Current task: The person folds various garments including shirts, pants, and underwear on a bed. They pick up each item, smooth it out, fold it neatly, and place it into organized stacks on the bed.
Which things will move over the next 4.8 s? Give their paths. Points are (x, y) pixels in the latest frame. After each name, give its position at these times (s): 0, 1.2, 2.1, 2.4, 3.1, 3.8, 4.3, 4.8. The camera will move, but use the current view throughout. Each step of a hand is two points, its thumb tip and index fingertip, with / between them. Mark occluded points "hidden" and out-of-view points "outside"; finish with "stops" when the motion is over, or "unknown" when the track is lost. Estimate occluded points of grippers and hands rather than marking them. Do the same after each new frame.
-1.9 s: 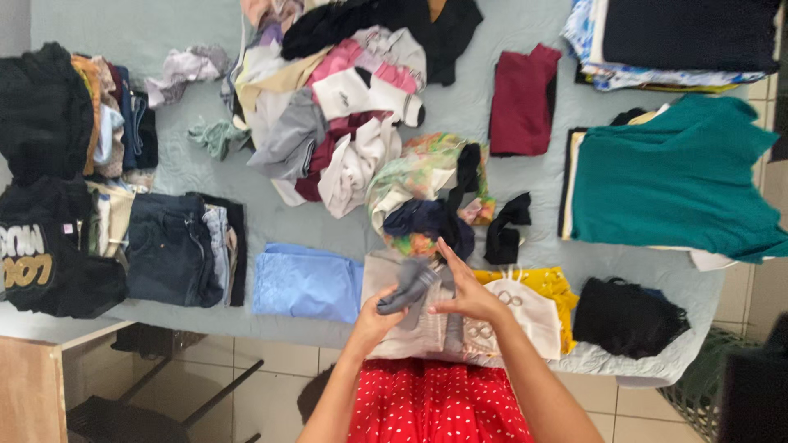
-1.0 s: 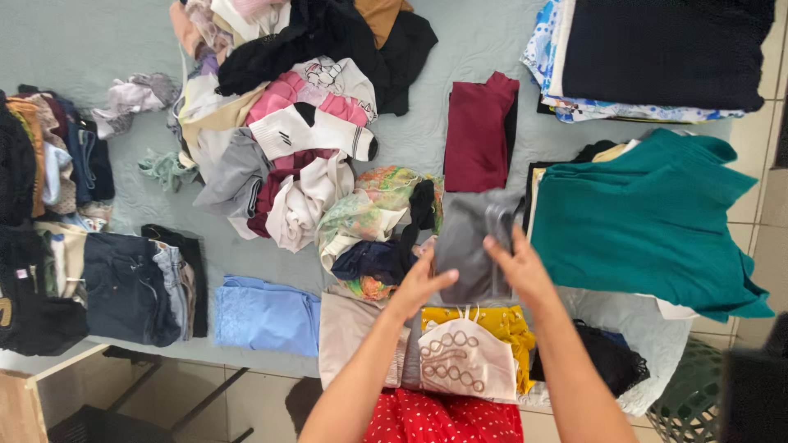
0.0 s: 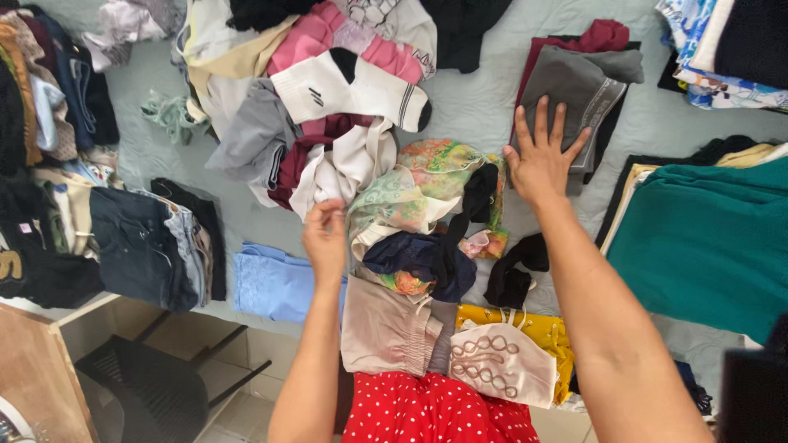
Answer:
gray boxer briefs: (576, 105) (599, 132) stops
colorful floral garment: (419, 191) (402, 257) (367, 350) (381, 366) (412, 365) (385, 369) (337, 338) outside
left hand: (338, 211)/(337, 202) (352, 321)/(362, 312) (335, 442)/(373, 422) (353, 438)/(389, 433) outside (290, 399)/(319, 390) (280, 381)/(306, 375) outside
right hand: (504, 149)/(520, 110) (444, 378)/(464, 327) outside outside outside outside outside outside

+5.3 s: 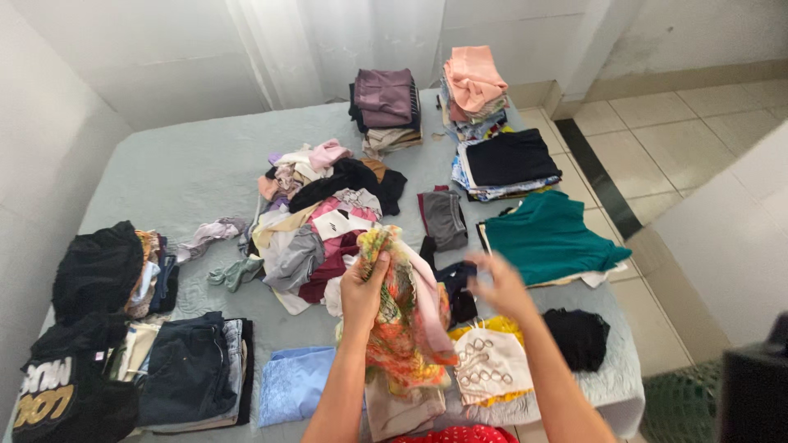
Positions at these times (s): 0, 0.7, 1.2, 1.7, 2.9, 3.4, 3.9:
colorful floral garment: (400, 314) (454, 278) (462, 289) (445, 278) (420, 286) (386, 299) (378, 327)
left hand: (385, 256)/(390, 255) (395, 266)/(392, 257) (393, 251)/(397, 250) (423, 242)/(418, 241) (404, 226)/(393, 216) (281, 249)/(290, 240) (248, 332)/(232, 317)
right hand: (464, 282)/(462, 255) (468, 223)/(465, 219) (467, 201)/(462, 202) (445, 242)/(413, 243) (451, 370)/(444, 324) (472, 330)/(469, 315) (483, 324)/(473, 310)

